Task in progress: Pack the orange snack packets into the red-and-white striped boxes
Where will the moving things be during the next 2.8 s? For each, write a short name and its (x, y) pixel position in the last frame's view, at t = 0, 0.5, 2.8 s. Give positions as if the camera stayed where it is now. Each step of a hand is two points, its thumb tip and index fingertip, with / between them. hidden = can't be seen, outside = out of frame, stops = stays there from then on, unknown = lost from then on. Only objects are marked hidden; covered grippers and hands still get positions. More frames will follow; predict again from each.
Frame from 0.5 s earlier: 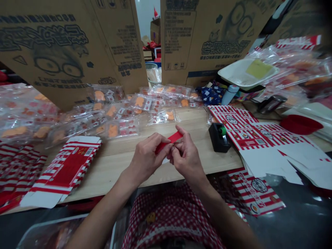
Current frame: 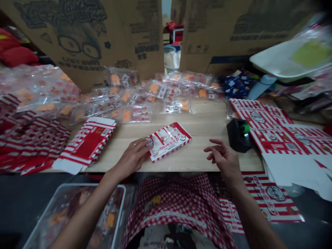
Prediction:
left hand: (143, 153)/(154, 148) (151, 170)/(150, 153) unknown
right hand: (210, 149)/(209, 142) (159, 151)/(156, 141) unknown

